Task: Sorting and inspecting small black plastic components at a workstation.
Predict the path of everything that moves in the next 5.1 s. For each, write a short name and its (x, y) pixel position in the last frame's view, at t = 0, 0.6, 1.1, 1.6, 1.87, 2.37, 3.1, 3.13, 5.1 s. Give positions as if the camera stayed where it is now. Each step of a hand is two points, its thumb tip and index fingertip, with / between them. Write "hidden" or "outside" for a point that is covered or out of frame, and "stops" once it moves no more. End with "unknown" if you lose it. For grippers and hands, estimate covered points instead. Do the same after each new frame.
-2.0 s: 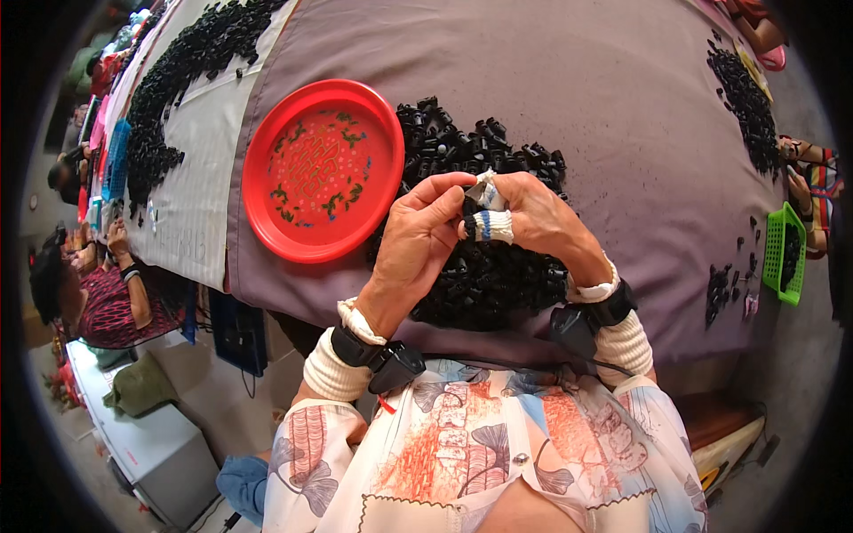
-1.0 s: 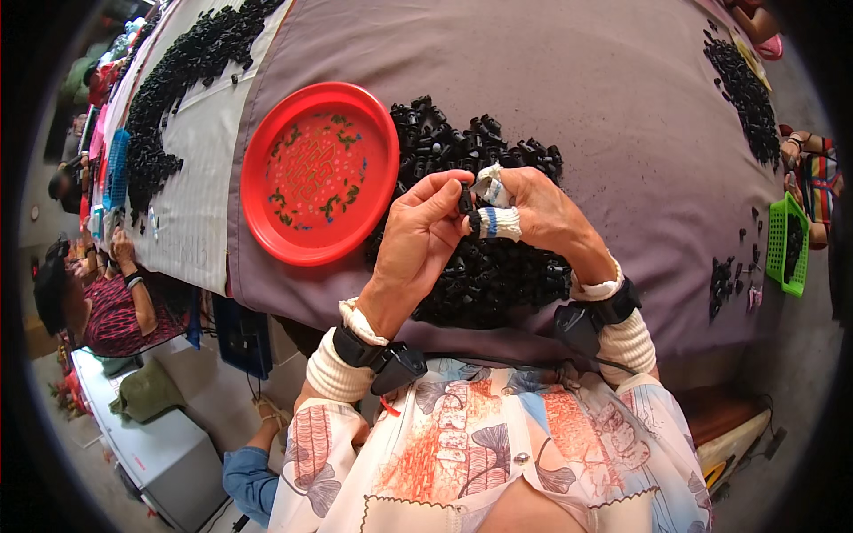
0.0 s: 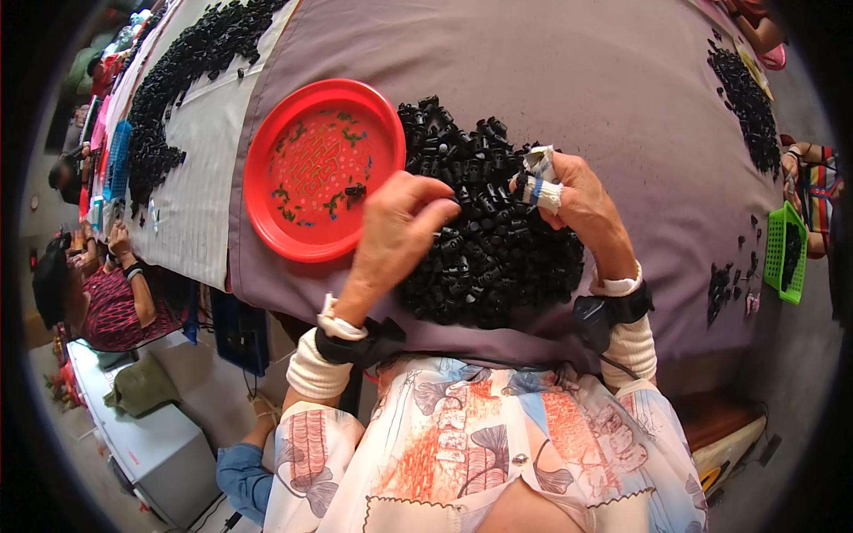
small metal trimming blade: (530, 163) (529, 168) (477, 177) (475, 174) (483, 165) (477, 168) (471, 181) (471, 181) (474, 201)
small black plastic component: hidden (502, 195) (452, 189) (467, 193) (461, 188) (458, 189) (461, 193) (462, 193) (466, 209)
left hand: (444, 204)/(439, 194) (487, 205)/(487, 187) (433, 181)/(444, 158) (449, 185)/(456, 162) (445, 180)/(454, 155) (441, 181)/(455, 158) (446, 183)/(464, 165) (446, 183)/(464, 166) (452, 194)/(468, 181)
right hand: (517, 182)/(522, 188) (515, 192)/(524, 194) (459, 219)/(478, 202) (459, 216)/(475, 199) (462, 205)/(473, 187) (459, 207)/(477, 191) (466, 217)/(489, 204) (466, 217)/(489, 204) (468, 234)/(493, 221)

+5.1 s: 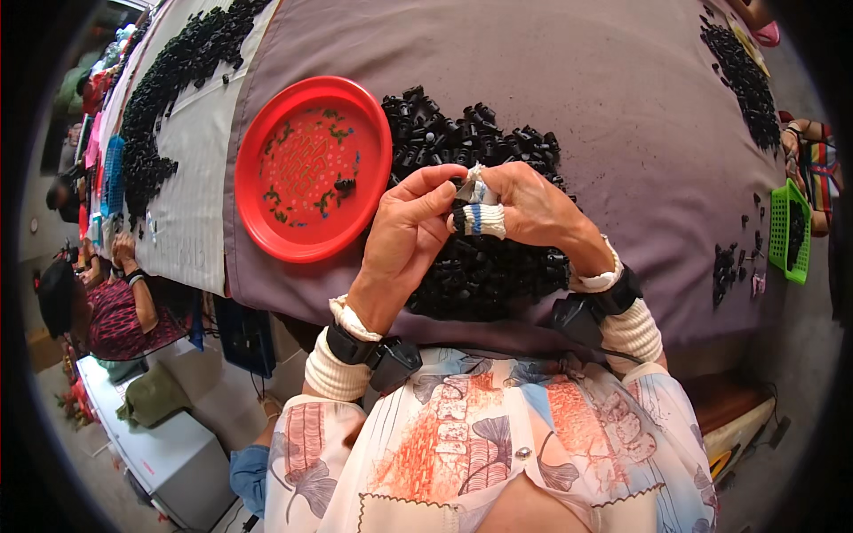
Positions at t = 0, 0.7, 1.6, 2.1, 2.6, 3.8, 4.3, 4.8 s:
small metal trimming blade: (467, 189) (468, 186) (473, 168) (465, 174) (460, 182) (488, 147) (499, 146) (476, 151)
small black plastic component: (458, 197) (461, 201) (456, 183) (450, 191) (452, 197) (364, 177) (319, 160) (319, 160)
left hand: (443, 183)/(459, 168) (444, 185)/(459, 172) (447, 186)/(454, 163) (431, 174)/(452, 166) (435, 176)/(452, 166) (359, 160)/(363, 147) (470, 223)/(455, 206) (401, 157)/(421, 148)
right hand: (462, 224)/(487, 208) (465, 223)/(487, 209) (458, 214)/(475, 198) (455, 217)/(476, 203) (456, 220)/(477, 205) (480, 169)/(477, 173) (497, 163)/(491, 168) (456, 190)/(467, 177)

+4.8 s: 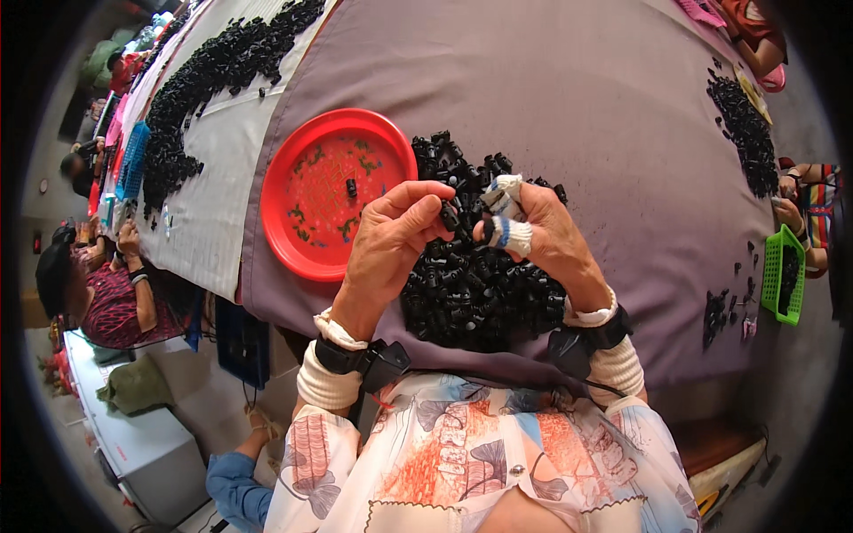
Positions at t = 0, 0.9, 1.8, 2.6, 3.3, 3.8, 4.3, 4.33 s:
small metal trimming blade: (493, 197) (476, 196) (470, 215) (481, 199) (471, 213) (471, 212) (471, 221) (470, 225)
small black plastic component: (449, 216) (461, 210) (462, 224) (463, 214) (462, 226) (463, 225) (462, 233) (461, 233)
left hand: (429, 196)/(446, 190) (445, 197)/(462, 181) (451, 201)/(466, 192) (448, 199)/(465, 191) (449, 200)/(463, 193) (448, 203)/(461, 197) (453, 208)/(464, 201) (453, 208)/(464, 200)
right hand: (473, 230)/(483, 219) (460, 237)/(479, 217) (459, 245)/(484, 233) (464, 236)/(480, 220) (458, 247)/(480, 231) (459, 248)/(477, 230) (461, 254)/(478, 240) (462, 255)/(480, 241)

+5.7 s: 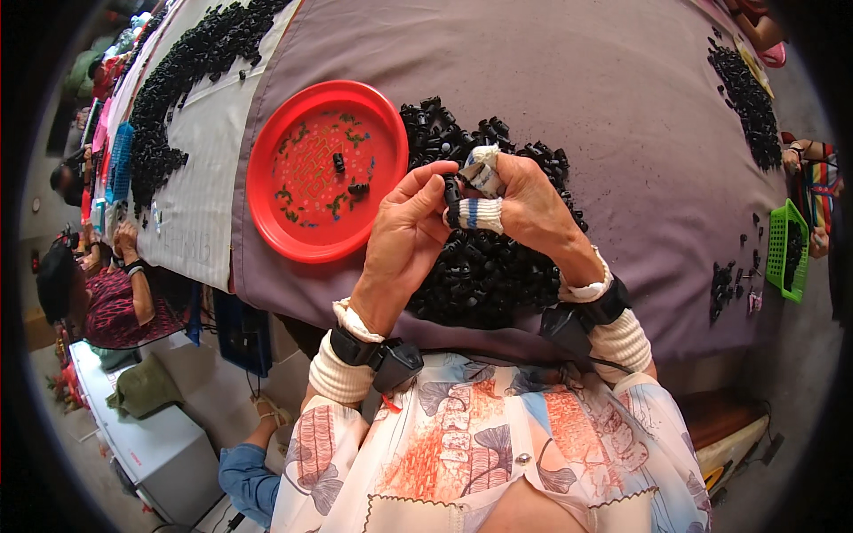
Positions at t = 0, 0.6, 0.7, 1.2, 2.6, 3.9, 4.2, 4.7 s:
small black plastic component: (450, 189) (449, 189) (450, 194) (418, 178) (371, 175) stops
left hand: (428, 177)/(449, 163) (431, 184)/(448, 165) (432, 184)/(450, 166) (403, 168)/(413, 152) (433, 167)/(452, 153) stops
right hand: (454, 212)/(466, 189) (454, 216)/(472, 195) (453, 220)/(471, 199) (468, 204)/(472, 193) (465, 198)/(476, 186) (465, 207)/(477, 192) (468, 194)/(477, 193) (468, 194)/(474, 193)

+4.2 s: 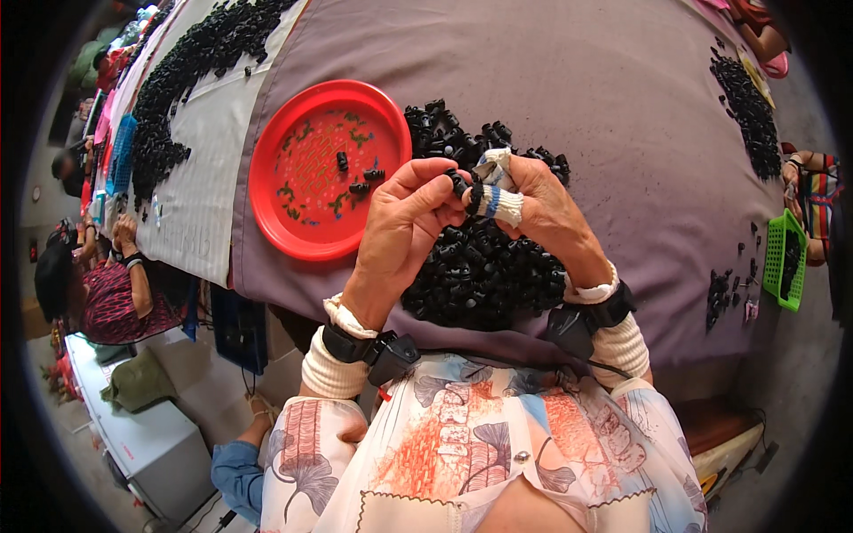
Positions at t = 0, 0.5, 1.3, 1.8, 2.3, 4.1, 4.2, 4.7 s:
small metal trimming blade: (485, 169) (483, 173) (468, 185) (470, 181) (465, 191) (480, 168) stops
small black plastic component: (458, 184) (457, 184) (458, 199) (456, 195) (456, 201) hidden hidden hidden
right hand: (470, 196)/(478, 195) (470, 196)/(475, 196) (456, 221)/(476, 205) (455, 219)/(474, 200) (456, 224)/(479, 210) (469, 207)/(474, 188) (467, 207)/(473, 189) (460, 207)/(474, 189)

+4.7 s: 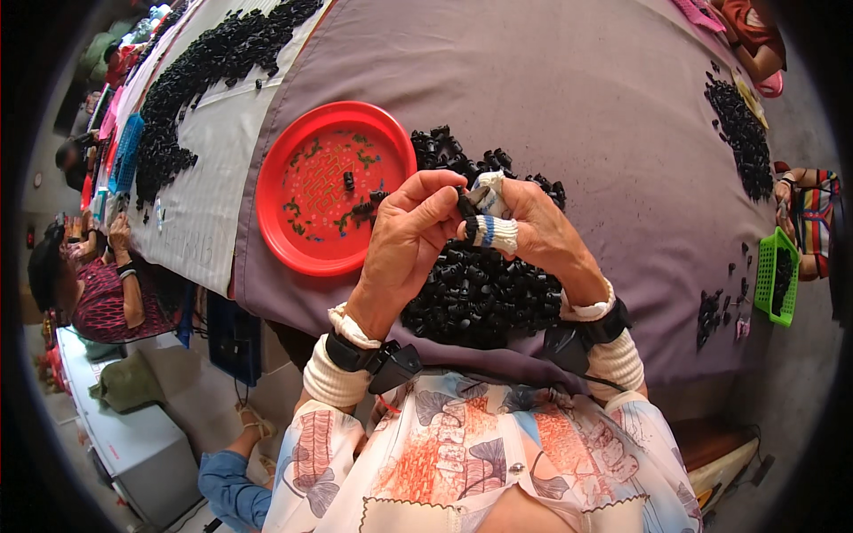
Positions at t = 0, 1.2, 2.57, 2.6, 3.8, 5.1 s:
small metal trimming blade: (478, 195) (471, 215) (474, 214) (474, 215) (474, 222) (480, 211)
small black plastic component: (465, 204) (463, 229) (466, 228) (466, 229) (465, 228) (461, 220)
left hand: (441, 188)/(456, 176) (454, 204)/(466, 199) (453, 207)/(468, 198) (453, 208)/(467, 199) (453, 208)/(467, 199) (444, 207)/(461, 196)
right hand: (463, 230)/(476, 213) (458, 248)/(480, 237) (458, 251)/(488, 240) (458, 251)/(488, 240) (460, 253)/(484, 242) (464, 243)/(477, 235)

